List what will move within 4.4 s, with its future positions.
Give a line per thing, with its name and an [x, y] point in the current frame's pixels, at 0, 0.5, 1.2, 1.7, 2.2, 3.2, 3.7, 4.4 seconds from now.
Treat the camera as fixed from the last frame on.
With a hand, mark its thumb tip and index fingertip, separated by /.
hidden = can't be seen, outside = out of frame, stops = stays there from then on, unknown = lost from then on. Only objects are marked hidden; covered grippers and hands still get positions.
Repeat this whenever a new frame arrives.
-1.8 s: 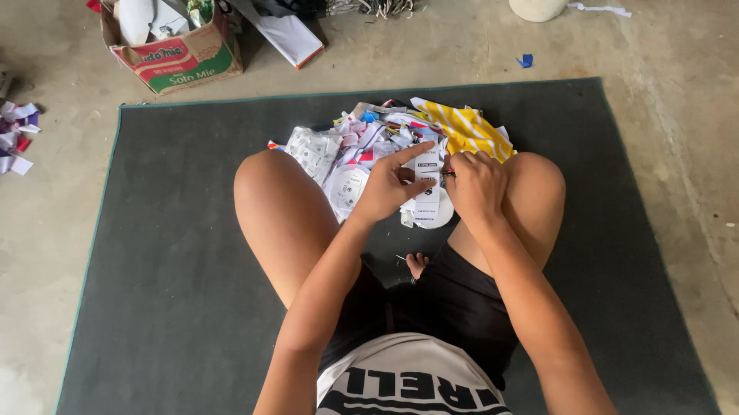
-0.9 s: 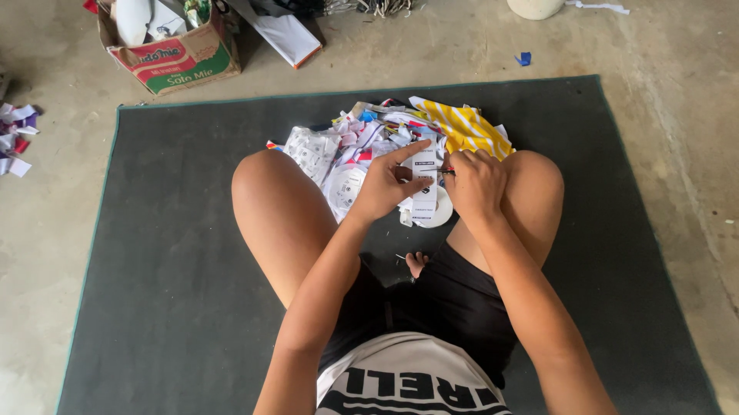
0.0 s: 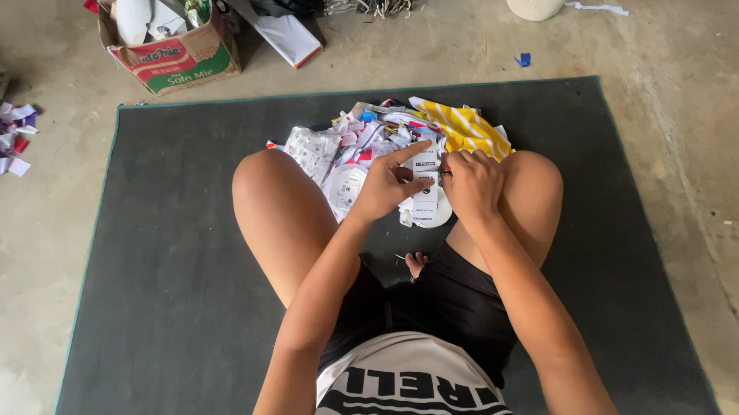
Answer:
small thread snips: [442, 171] [442, 169] [441, 169] [470, 158] [477, 151] [471, 168] [474, 171] [453, 156]
white printed label ribbon: [426, 157] [426, 157] [425, 158] [424, 156] [439, 152] [437, 168] [443, 173] [417, 150]
white label with round logo: [425, 196] [425, 196] [425, 198] [424, 199] [400, 187] [349, 190] hidden hidden
left hand: [428, 183]/[429, 141] [428, 184]/[430, 143] [428, 184]/[428, 145] [426, 183]/[428, 141] [402, 172]/[399, 146] [340, 180]/[332, 177] [328, 182]/[315, 175] [407, 142]/[416, 119]
right hand: [448, 158]/[453, 172] [448, 165]/[453, 175] [446, 169]/[450, 174] [449, 147]/[459, 165] [450, 144]/[451, 150] [446, 160]/[449, 164] [449, 164]/[449, 169] [423, 157]/[426, 160]

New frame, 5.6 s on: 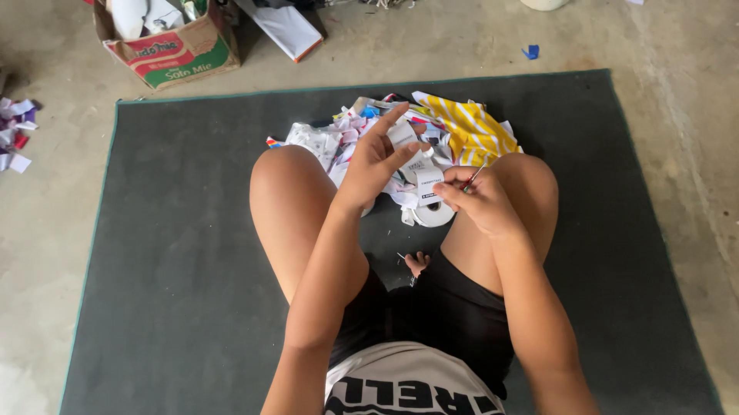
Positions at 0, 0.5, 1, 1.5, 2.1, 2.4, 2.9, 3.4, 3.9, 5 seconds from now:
small thread snips: [471, 182] [481, 169] [461, 183] [486, 134] [469, 143] [471, 146] [458, 155] stops
white printed label ribbon: [424, 175] [441, 168] [420, 165] [414, 151] [419, 153] [425, 155] [435, 154] [439, 151] stops
left hand: [416, 147]/[407, 105] [430, 145]/[414, 134] [421, 162]/[419, 130] [417, 162]/[415, 117] [423, 165]/[420, 124] [433, 170]/[431, 128] [444, 176]/[441, 133] stops
right hand: [436, 189]/[439, 193] [452, 167]/[451, 167] [428, 192]/[431, 196] [459, 137]/[475, 146] [491, 122]/[475, 150] [500, 121]/[476, 151] [477, 127]/[466, 152] [469, 129]/[471, 161] stops

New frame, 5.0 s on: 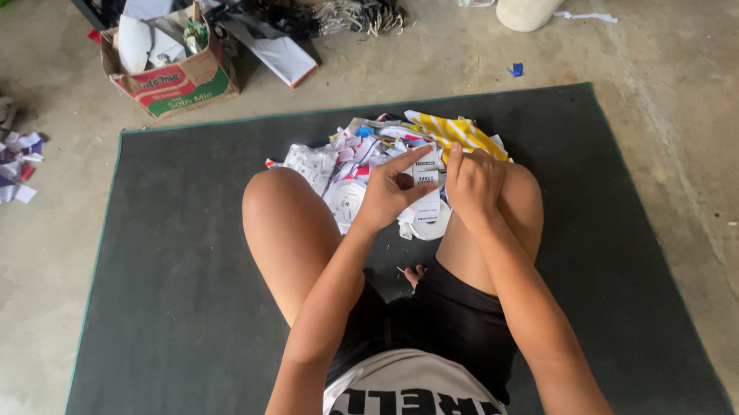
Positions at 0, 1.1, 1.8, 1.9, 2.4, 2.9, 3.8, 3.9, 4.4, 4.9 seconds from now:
small thread snips: [443, 171] [442, 170] [441, 169] [441, 170] [438, 171] [435, 170] [433, 171] [432, 170] [439, 167] [439, 156]
white label with black text: [426, 197] [426, 197] [425, 196] [425, 197] [427, 198] [426, 200] [426, 200] [425, 200] [424, 193] [409, 194]
left hand: [434, 187]/[430, 147] [433, 187]/[430, 147] [434, 186]/[429, 147] [433, 187]/[429, 147] [435, 188]/[431, 150] [434, 188]/[430, 151] [433, 188]/[429, 150] [434, 187]/[430, 150] [430, 184]/[426, 144] [416, 190]/[412, 152]
right hand: [455, 143]/[459, 176] [454, 145]/[458, 174] [450, 145]/[458, 173] [452, 145]/[457, 175] [449, 145]/[454, 173] [446, 144]/[451, 171] [443, 146]/[447, 174] [443, 146]/[449, 174] [452, 143]/[453, 169] [415, 161]/[427, 152]

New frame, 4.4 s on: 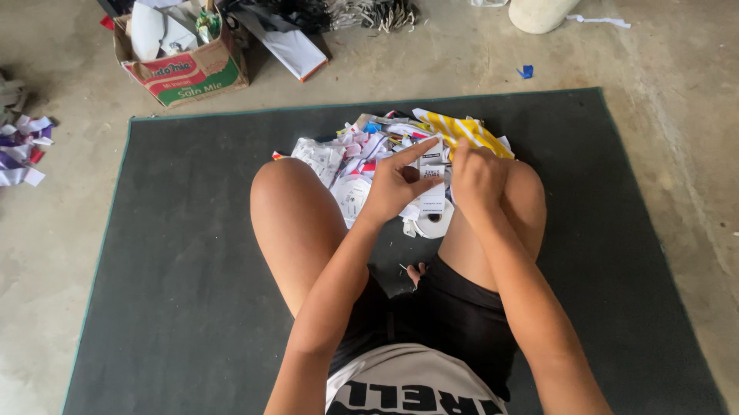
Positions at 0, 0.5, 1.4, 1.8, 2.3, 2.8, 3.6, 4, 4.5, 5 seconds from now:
small thread snips: [448, 164] [448, 153] [445, 165] [444, 166] [447, 169] [448, 170] [438, 163] [433, 184] [439, 185] [460, 162]
white printed label ribbon: [432, 152] [421, 153] [424, 159] [425, 160] [429, 162] [428, 164] [412, 154] stops
white label with black text: [432, 189] [417, 190] [348, 187] [350, 198] [351, 195] hidden hidden hidden hidden hidden
left hand: [438, 180]/[436, 140] [424, 186]/[422, 148] [346, 182]/[344, 173] [340, 197]/[341, 196] [348, 197]/[343, 188] [343, 179]/[327, 172] [399, 146]/[401, 121] [391, 143]/[386, 112] [407, 151]/[400, 115] [416, 161]/[411, 122]
right hand: [462, 141]/[462, 166] [424, 157]/[436, 148] [430, 161]/[440, 169] [428, 161]/[440, 170] [431, 164]/[442, 173] [431, 166]/[440, 172] [414, 168]/[426, 168] [405, 191]/[416, 192] [418, 193]/[425, 189] [471, 142]/[455, 164]

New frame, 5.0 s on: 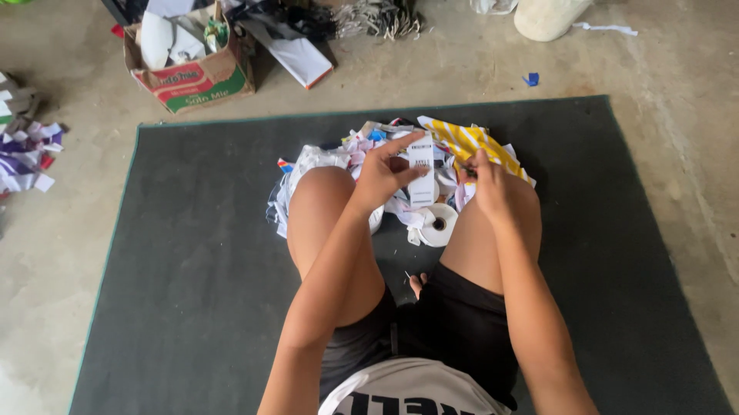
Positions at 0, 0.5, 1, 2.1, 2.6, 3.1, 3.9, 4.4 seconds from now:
small thread snips: [469, 172] [456, 170] [451, 179] stops
white printed label ribbon: [421, 169] [421, 185] [427, 187] [432, 190] stops
left hand: [425, 172]/[420, 132] [426, 192]/[423, 151] [433, 195]/[433, 158] [438, 198]/[440, 160] stops
right hand: [480, 152]/[463, 173] [472, 156]/[471, 176] [462, 163]/[461, 188] stops

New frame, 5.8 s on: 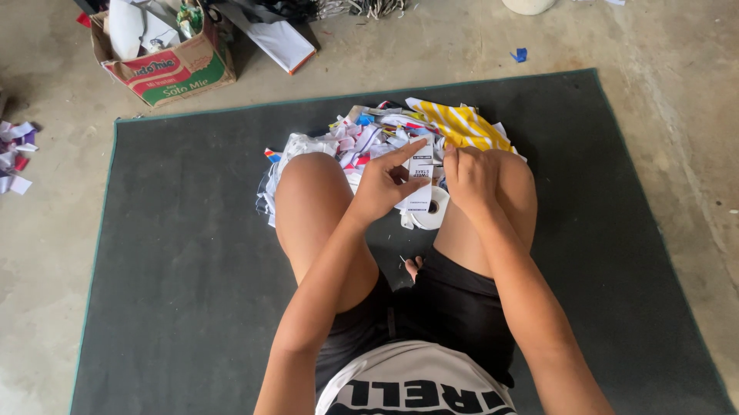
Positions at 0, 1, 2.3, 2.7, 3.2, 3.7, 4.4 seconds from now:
small thread snips: [439, 165] [439, 163] [437, 166] [436, 166] [435, 164] [435, 165] [457, 154]
right hand: [452, 144]/[454, 171] [447, 146]/[454, 166] [448, 146]/[454, 171] [447, 146]/[453, 171] [448, 146]/[452, 171] [445, 148]/[451, 174] [467, 136]/[454, 164]

